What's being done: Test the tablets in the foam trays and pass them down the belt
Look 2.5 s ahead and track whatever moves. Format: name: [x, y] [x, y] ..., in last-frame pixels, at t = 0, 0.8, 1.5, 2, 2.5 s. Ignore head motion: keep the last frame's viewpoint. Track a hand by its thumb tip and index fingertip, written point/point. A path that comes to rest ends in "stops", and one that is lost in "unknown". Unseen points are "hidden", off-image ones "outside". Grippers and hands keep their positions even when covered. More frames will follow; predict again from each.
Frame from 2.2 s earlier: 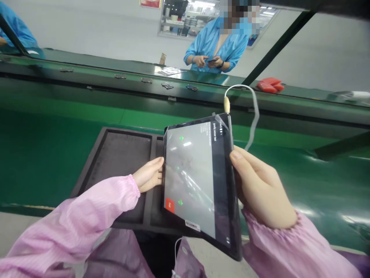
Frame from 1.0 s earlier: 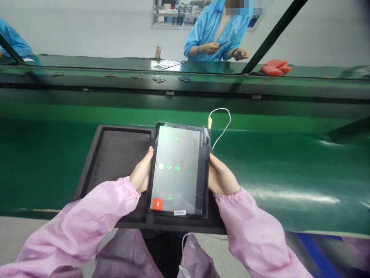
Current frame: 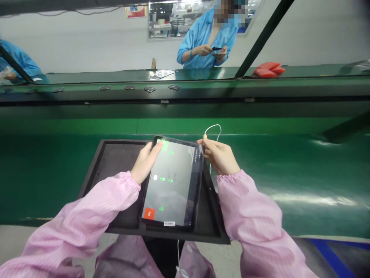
black tablet: [172, 182] [179, 186] [175, 191] [184, 205] [190, 234]
white cable with yellow plug: [215, 128] [215, 128] [246, 192] outside hidden
left hand: [162, 142]/[163, 151] [157, 147]/[164, 149] [141, 157]/[148, 156] [128, 184]/[141, 172] [135, 247]/[139, 224]
right hand: [202, 138]/[197, 143] [215, 128]/[209, 134] unknown

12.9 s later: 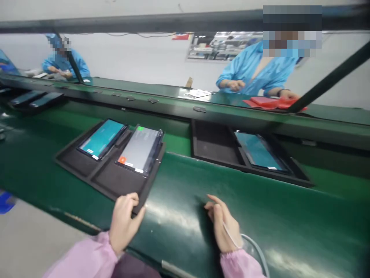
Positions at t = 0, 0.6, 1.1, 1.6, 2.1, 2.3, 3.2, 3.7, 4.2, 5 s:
black foam tray: [113, 161] [164, 254] [187, 264] [188, 257] [185, 249] [185, 251] [189, 253] stops
black tablet: [103, 138] [127, 214] [152, 215] [153, 218] [145, 215] [146, 214] [158, 208] stops
black tablet: [140, 150] [190, 212] [222, 233] [224, 228] [213, 221] [215, 223] [224, 217] stops
white cable with yellow plug: [240, 239] outside outside outside [255, 217] [270, 236] outside [294, 277] [294, 273] outside
left hand: [142, 207]/[139, 210] [75, 252]/[69, 234] [109, 252]/[97, 232] [110, 263]/[107, 239] [117, 242]/[121, 224] [119, 235]/[124, 218] [138, 202]/[143, 183] [137, 202]/[141, 183] [136, 201]/[140, 184] [202, 226]/[196, 217]
right hand: [213, 203]/[205, 197] [228, 269]/[226, 242] unknown

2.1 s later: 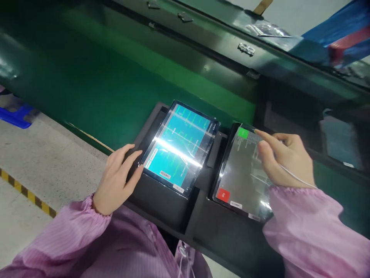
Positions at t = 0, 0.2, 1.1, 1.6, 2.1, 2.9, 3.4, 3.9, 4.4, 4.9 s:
black tablet: [180, 148] [182, 147] [191, 147] stops
black tablet: [246, 171] [247, 173] [253, 171] [253, 171] [253, 171] [253, 172] [260, 173] [276, 182] [290, 206] [260, 212]
white cable with yellow plug: [296, 178] [313, 196] [342, 266] [317, 227] [323, 225] [320, 236] [337, 213] outside outside outside
left hand: [140, 166]/[143, 153] [142, 161]/[148, 149] [163, 138]/[171, 122] [162, 138]/[168, 121] [161, 137]/[166, 122] [232, 173]/[219, 165] [262, 170]/[256, 175] [247, 162]/[260, 169] [238, 176]/[244, 174] [251, 194]/[246, 197]
right hand: [257, 143]/[254, 133] [272, 153]/[264, 141] [304, 207]/[278, 185] [286, 182]/[267, 166] [282, 176]/[270, 162] [294, 187]/[272, 187] [301, 171]/[275, 178] [318, 188]/[285, 181] outside/[353, 198] [313, 229]/[285, 201]

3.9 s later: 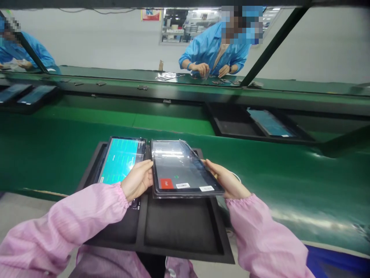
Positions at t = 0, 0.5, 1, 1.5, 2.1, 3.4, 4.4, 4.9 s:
black tablet: [183, 168] [190, 181] [191, 195] [177, 192] stops
white cable with yellow plug: [236, 177] [265, 208] [254, 216] [265, 222] [195, 178] [197, 161] [195, 151] [192, 137]
left hand: [156, 163]/[159, 164] [158, 175]/[163, 171] [162, 183]/[167, 188] [158, 193]/[154, 178] [157, 228]/[169, 214] [169, 258]/[172, 223] [168, 258]/[169, 224] [169, 255]/[168, 225]
right hand: [201, 161]/[192, 164] [212, 170]/[205, 159] [214, 190]/[206, 179] [219, 185]/[219, 183] [182, 166]/[169, 160] [170, 157]/[171, 156] [170, 149]/[176, 158] [166, 150]/[174, 158]

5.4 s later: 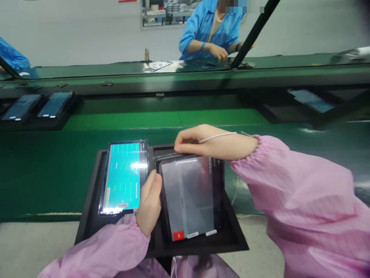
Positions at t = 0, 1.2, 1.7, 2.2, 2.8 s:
black tablet: [190, 196] [200, 188] [228, 189] [197, 179] [190, 173]
white cable with yellow plug: [223, 136] outside outside [245, 123] [206, 129]
left hand: [157, 172]/[162, 161] [160, 189]/[145, 178] [161, 189]/[150, 179] unknown
right hand: [178, 143]/[183, 145] [347, 118]/[283, 124] [289, 144]/[248, 141] [240, 142]/[217, 131] [207, 140]/[193, 144]

